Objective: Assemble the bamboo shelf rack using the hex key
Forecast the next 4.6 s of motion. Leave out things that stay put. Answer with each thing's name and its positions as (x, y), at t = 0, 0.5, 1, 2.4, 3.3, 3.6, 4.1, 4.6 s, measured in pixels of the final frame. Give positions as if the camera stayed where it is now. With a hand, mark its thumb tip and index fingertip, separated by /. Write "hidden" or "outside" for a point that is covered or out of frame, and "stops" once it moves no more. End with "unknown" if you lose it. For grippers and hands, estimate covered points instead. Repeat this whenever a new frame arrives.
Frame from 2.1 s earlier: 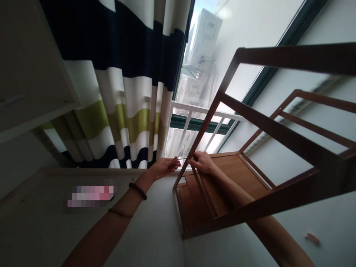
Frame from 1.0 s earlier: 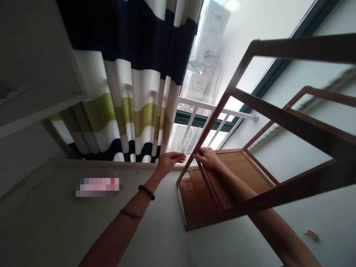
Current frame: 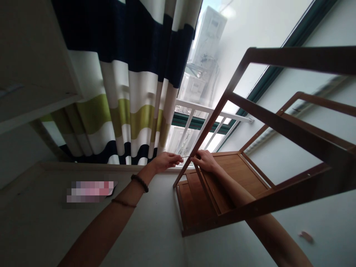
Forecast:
left hand: (182, 157)/(182, 160) (182, 160)/(183, 157) (184, 161)/(185, 160) (185, 155)/(181, 162) (182, 154)/(186, 164) (183, 158)/(180, 166) stops
right hand: (191, 158)/(194, 160) (191, 158)/(195, 160) (192, 158)/(195, 160) (192, 158)/(193, 160) (191, 158)/(192, 160) (190, 158)/(192, 160) (200, 150)/(196, 153) (196, 152)/(196, 158)

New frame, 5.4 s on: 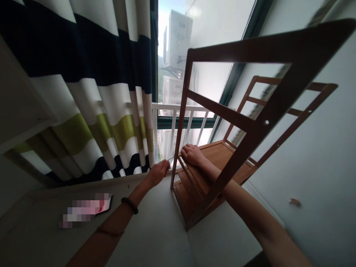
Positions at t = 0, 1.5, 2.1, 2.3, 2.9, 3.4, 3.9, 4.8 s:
left hand: (169, 162)/(169, 170) (169, 160)/(171, 165) (168, 153)/(168, 160) (169, 156)/(168, 160) unknown
right hand: (181, 150)/(183, 153) (178, 158)/(180, 158) stops

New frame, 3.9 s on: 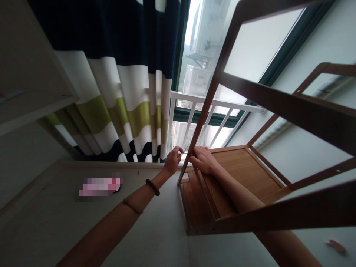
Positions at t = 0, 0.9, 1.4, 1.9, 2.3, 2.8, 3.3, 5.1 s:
left hand: (178, 149)/(182, 155) (183, 147)/(179, 159) (183, 151)/(176, 157) (184, 153)/(174, 160) (186, 153)/(180, 155) (189, 148)/(180, 155) (176, 143)/(181, 151) (182, 150)/(182, 159)

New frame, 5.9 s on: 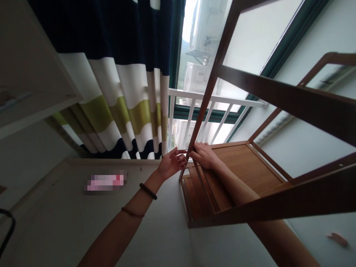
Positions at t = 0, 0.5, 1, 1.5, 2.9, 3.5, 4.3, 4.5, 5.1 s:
left hand: (178, 148)/(186, 152) (177, 153)/(180, 159) (176, 149)/(179, 152) (172, 151)/(175, 154) (176, 151)/(179, 153) (172, 151)/(173, 152) (174, 153)/(175, 151) (174, 149)/(173, 148) (178, 149)/(176, 150)

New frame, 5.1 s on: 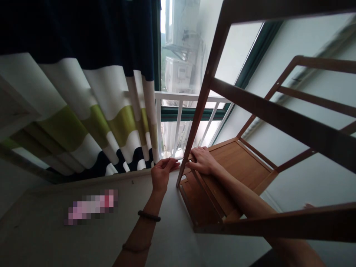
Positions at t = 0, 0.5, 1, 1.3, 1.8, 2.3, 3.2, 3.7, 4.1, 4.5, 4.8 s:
small metal hex key: (180, 159) (170, 172) (173, 173) (174, 162) (180, 161) stops
left hand: (175, 160)/(172, 160) (167, 169)/(164, 168) (166, 170)/(165, 168) (171, 165)/(170, 163) (176, 162)/(174, 160) (177, 162)/(175, 159) (178, 162)/(175, 159) (178, 163)/(176, 160) (178, 162)/(176, 159) (179, 163)/(177, 160) (173, 159)/(177, 161)

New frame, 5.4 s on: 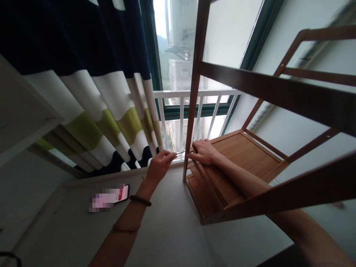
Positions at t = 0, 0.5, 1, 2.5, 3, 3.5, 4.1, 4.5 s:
left hand: (177, 159)/(178, 155) (175, 153)/(178, 156) (177, 157)/(178, 153) (173, 153)/(177, 155) (175, 155)/(175, 164) (175, 154)/(175, 161) (178, 157)/(178, 151) (174, 150)/(182, 153)

